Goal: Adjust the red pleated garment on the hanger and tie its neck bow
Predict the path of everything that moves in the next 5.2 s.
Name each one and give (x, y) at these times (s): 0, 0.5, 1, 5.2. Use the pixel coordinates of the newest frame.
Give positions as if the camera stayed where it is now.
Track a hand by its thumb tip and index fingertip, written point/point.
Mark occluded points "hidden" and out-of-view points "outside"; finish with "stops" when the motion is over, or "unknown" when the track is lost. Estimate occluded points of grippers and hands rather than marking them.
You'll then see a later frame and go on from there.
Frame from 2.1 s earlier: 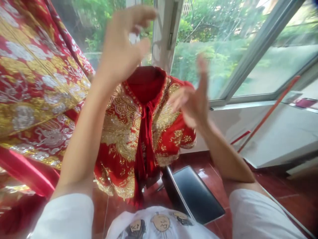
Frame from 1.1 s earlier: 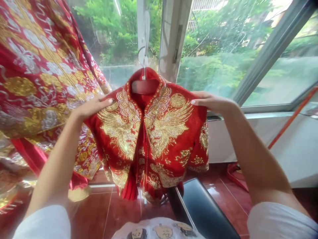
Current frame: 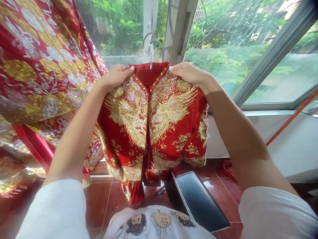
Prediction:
red jacket with gold phoenix embroidery: (151, 121) (149, 120) (152, 128) (152, 116)
left hand: (138, 67)/(133, 79) (138, 136)/(132, 132) (155, 146)/(148, 159) (150, 171)/(147, 170)
right hand: (165, 70)/(170, 81) (157, 137)/(161, 130) (154, 147)/(156, 157) (153, 170)/(157, 174)

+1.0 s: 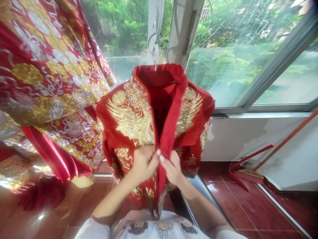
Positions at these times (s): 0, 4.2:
red jacket with gold phoenix embroidery: (155, 129) (155, 117)
left hand: (158, 149)/(151, 162) (152, 173)/(150, 171)
right hand: (157, 149)/(159, 160) (156, 172)/(160, 176)

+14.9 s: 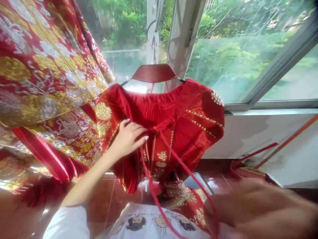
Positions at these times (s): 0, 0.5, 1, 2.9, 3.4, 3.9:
red pleated garment: (159, 129) (158, 128) (157, 129) hidden hidden (154, 161)
left hand: (146, 137)/(146, 131) (149, 137)/(148, 137) (139, 135)/(138, 136) unknown

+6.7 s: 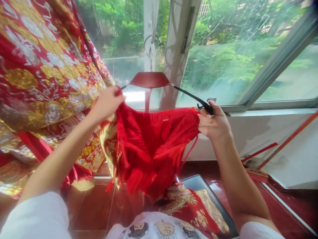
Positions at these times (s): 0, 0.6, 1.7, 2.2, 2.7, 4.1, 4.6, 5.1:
red pleated garment: (152, 146) (154, 145) (157, 138) (154, 135) (150, 136) hidden (153, 141) (155, 139)
red-brown hanger with black arms: (151, 80) (151, 79) (150, 80) (159, 84) (151, 80) stops
left hand: (125, 97)/(121, 97) (198, 88)/(183, 91) unknown
right hand: (207, 100)/(211, 117) (207, 98)/(208, 111) (201, 90)/(200, 68) (194, 98)/(189, 83) unknown

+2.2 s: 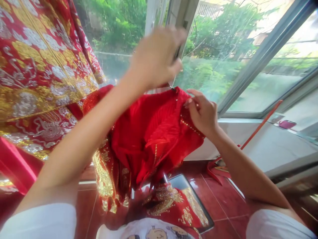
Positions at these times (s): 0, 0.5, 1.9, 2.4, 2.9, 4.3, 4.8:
red-brown hanger with black arms: (158, 85) (153, 79) (157, 77) stops
left hand: (174, 66)/(177, 51) (116, 82)/(110, 91) unknown

